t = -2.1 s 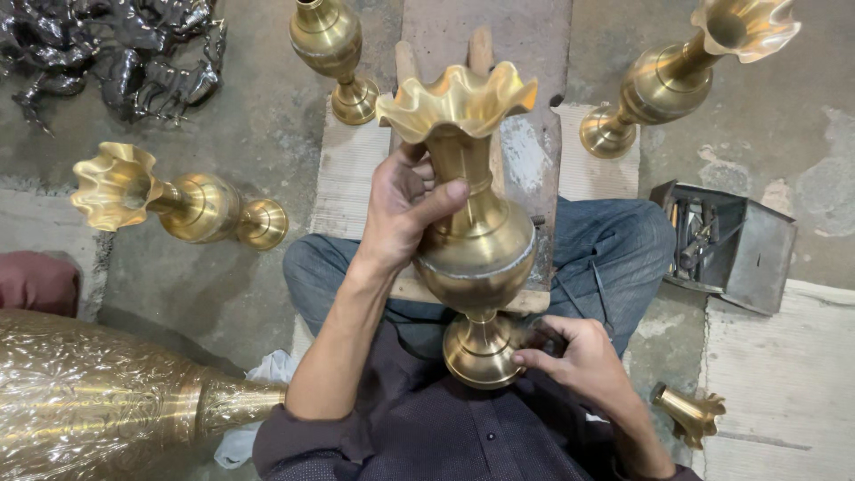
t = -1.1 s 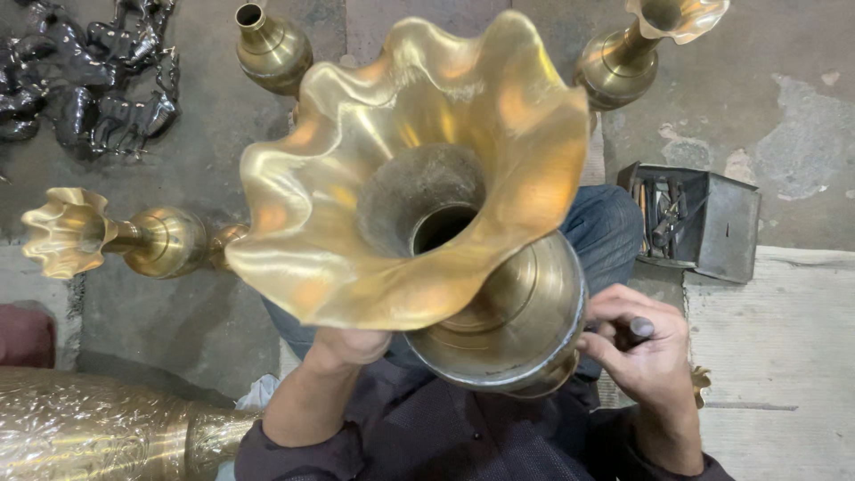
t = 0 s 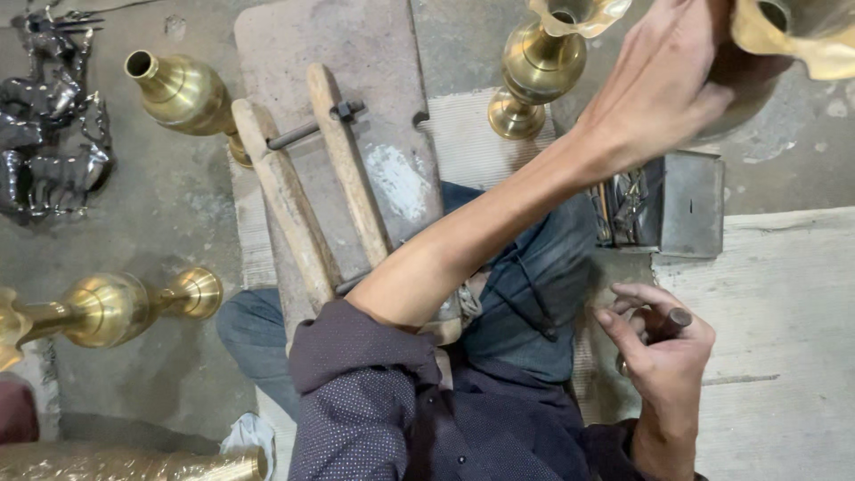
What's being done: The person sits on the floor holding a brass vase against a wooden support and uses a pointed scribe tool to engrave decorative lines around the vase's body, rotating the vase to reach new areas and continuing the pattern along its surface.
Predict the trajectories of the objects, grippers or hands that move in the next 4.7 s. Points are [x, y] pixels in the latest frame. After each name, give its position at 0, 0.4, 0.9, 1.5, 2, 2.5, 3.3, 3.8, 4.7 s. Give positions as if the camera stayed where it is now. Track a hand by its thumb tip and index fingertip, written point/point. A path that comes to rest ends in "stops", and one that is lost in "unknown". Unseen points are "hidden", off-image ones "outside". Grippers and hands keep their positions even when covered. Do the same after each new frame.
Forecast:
brass vase with ruffled rim: [728, 83] [690, 70] [646, 76] [636, 67] stops
brass vase with ruffled rim: [107, 310] [107, 310] [107, 310] [107, 310] [107, 310] [120, 300] outside [332, 248] [340, 266]
pointed scribe tool with dark handle: [665, 323] [684, 314] [666, 290] [634, 284] [567, 266] [523, 265] [521, 293] [539, 306] [517, 299]
left hand: [760, 60]/outside [727, 50]/outside [692, 41]/outside [624, 144]/[628, 94] [244, 178]/[230, 176] [158, 272]/[118, 288] [125, 284]/[121, 271] [397, 329]/[401, 311] [392, 324]/[283, 307]
right hand: [601, 314]/[617, 289] [624, 301]/[639, 281] [614, 283]/[624, 269] [587, 278]/[592, 268] [527, 269]/[529, 261] [486, 269]/[486, 261] [478, 294]/[481, 286] [512, 290]/[497, 287] [510, 274]/[486, 276]

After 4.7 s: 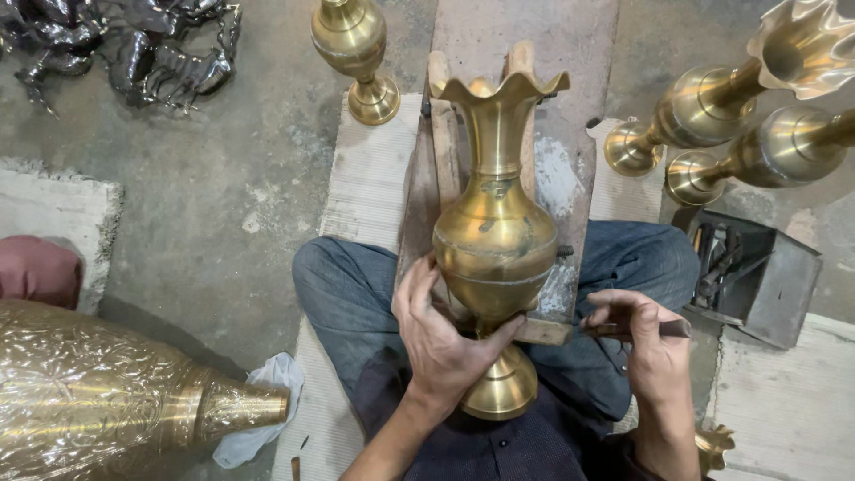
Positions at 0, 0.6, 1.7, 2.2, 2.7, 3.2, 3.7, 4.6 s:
pointed scribe tool with dark handle: [639, 330] [641, 263] [586, 226] [586, 231] [587, 232] [586, 236] [585, 237] [580, 223]
left hand: [521, 316]/[437, 266] [525, 309]/[427, 237] [523, 313]/[425, 243] [525, 318]/[429, 246] [530, 322]/[428, 251] [529, 322]/[429, 253] [530, 317]/[427, 245] [526, 312]/[418, 233]
right hand: [648, 304]/[601, 299] [612, 255]/[652, 232] [534, 223]/[554, 201] [533, 228]/[551, 219] [530, 231]/[545, 246] [529, 233]/[544, 252] [528, 236]/[544, 255] [524, 223]/[538, 245]

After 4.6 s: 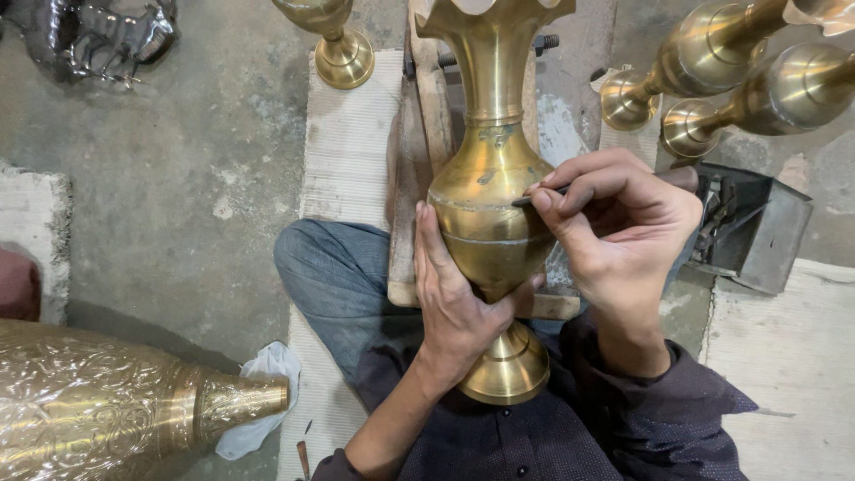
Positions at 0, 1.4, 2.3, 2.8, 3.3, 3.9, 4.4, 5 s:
brass vase with ruffled rim: [494, 204] [493, 193] [494, 192] [495, 190] stops
pointed scribe tool with dark handle: [605, 188] [602, 209] [598, 223] [600, 231] [599, 233] [596, 239] [598, 244] [596, 251]
left hand: [538, 284]/[420, 209] [541, 278]/[415, 195] stops
right hand: [541, 192]/[559, 216] [534, 206]/[553, 227] [529, 211]/[552, 239] [532, 221]/[556, 246] [534, 226]/[557, 248] [530, 228]/[555, 251] [534, 239]/[558, 259] [532, 247]/[558, 267]

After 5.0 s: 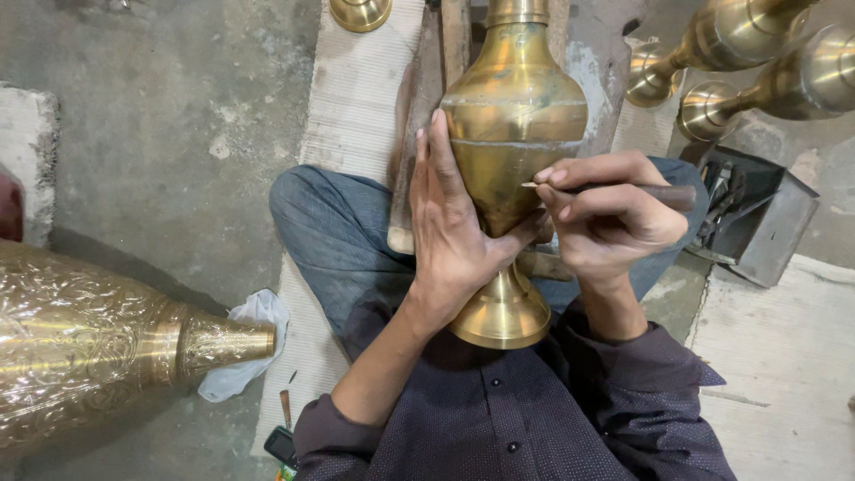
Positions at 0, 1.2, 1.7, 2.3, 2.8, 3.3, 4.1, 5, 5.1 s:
brass vase with ruffled rim: [513, 116] [512, 116] [511, 115] [512, 137] [506, 140] [517, 127] [519, 124] [521, 112] [520, 111]
pointed scribe tool with dark handle: [609, 191] [598, 209] [593, 217] [727, 257] hidden hidden hidden hidden hidden
black metal divider compass: hidden hidden hidden [604, 263] [604, 263] [617, 247] [742, 142] [680, 104] [679, 106]
left hand: [544, 223]/[429, 114] [543, 223]/[428, 113] [535, 224]/[426, 114] [533, 223]/[433, 125] [535, 231]/[440, 113] [546, 217]/[479, 111] [547, 210]/[566, 130] [553, 190]/[578, 101] [554, 188]/[577, 103]
right hand: [542, 184]/[566, 207] [533, 200]/[554, 223] [535, 207]/[549, 225] [685, 243]/[690, 237] [621, 285]/[626, 278] [602, 260]/[636, 252] [734, 171]/[815, 57] [665, 130]/[642, 38] [666, 132]/[639, 42]

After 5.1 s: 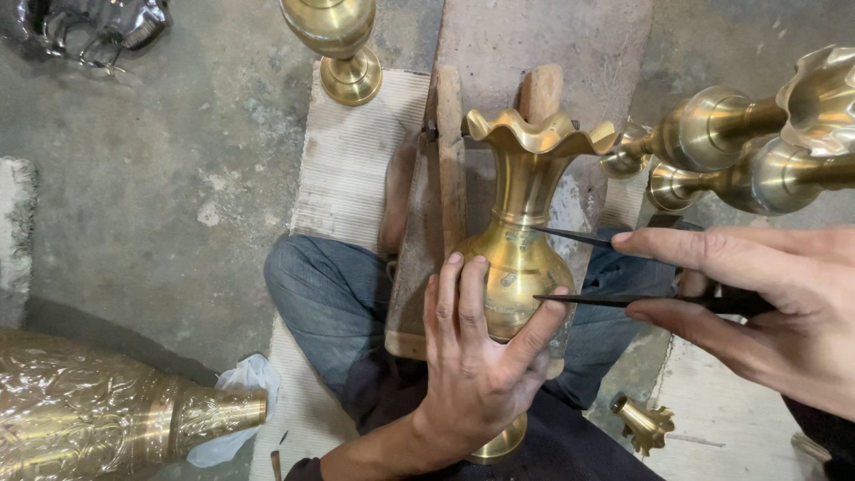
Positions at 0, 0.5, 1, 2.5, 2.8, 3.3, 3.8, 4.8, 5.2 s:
black metal divider compass: [648, 275] [660, 270] [659, 263] [640, 278] [637, 278] [584, 262] [529, 237] [547, 264] [547, 263]
left hand: [541, 342]/[563, 294] [541, 339]/[565, 295] [546, 337]/[566, 292] [542, 329]/[567, 290] [546, 333]/[564, 291] [553, 342]/[473, 301] [559, 336]/[420, 278] [560, 354]/[430, 269] [559, 353]/[434, 270]
right hand: [638, 316]/[615, 235] [655, 316]/[647, 224] [691, 258]/[668, 244] [637, 323]/[619, 230] [637, 328]/[610, 232] [641, 295]/[517, 267] [559, 223]/[503, 255] [550, 215]/[493, 248] [545, 221]/[493, 252]

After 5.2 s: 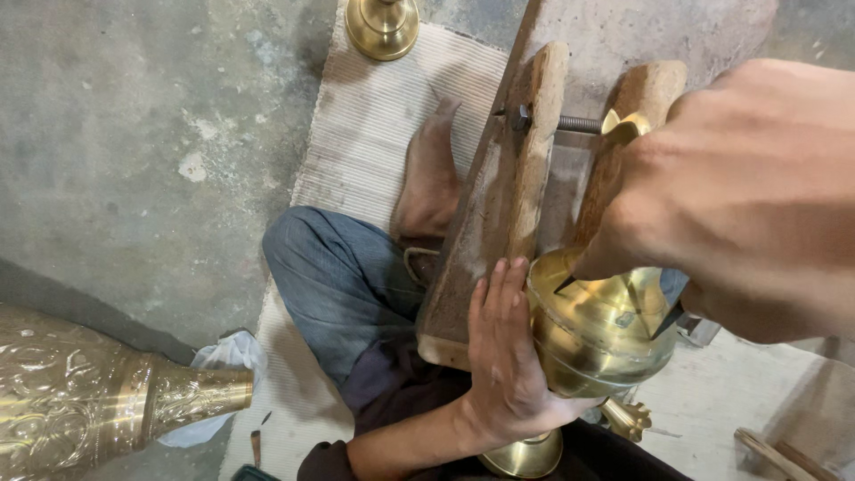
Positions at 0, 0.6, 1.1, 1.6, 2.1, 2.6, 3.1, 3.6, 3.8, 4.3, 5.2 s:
brass vase with ruffled rim: [600, 321] [599, 321] [596, 319] [592, 321] [575, 316] [552, 315] [556, 317] stops
black metal divider compass: [641, 295] [642, 296] [636, 316] [683, 321] [662, 314] [659, 340] [666, 336] hidden hidden hidden hidden
left hand: [624, 383]/[521, 292] [620, 384]/[519, 288] [624, 375]/[533, 301] [603, 373]/[559, 314] [581, 371]/[629, 349] [564, 382]/[607, 343] [578, 379]/[619, 347] [588, 375]/[634, 346] [585, 374]/[633, 345] [585, 369]/[636, 346] [578, 370]/[637, 346]
right hand: [679, 262]/[587, 278] [707, 254]/[607, 273] [726, 307]/[643, 277] [744, 439]/[713, 321] [728, 331]/[685, 296] [727, 330]/[725, 310] [722, 321]/[715, 296] [714, 313]/[706, 297] [715, 312]/[710, 294] [716, 319]/[701, 300] [771, 297]/[752, 278]

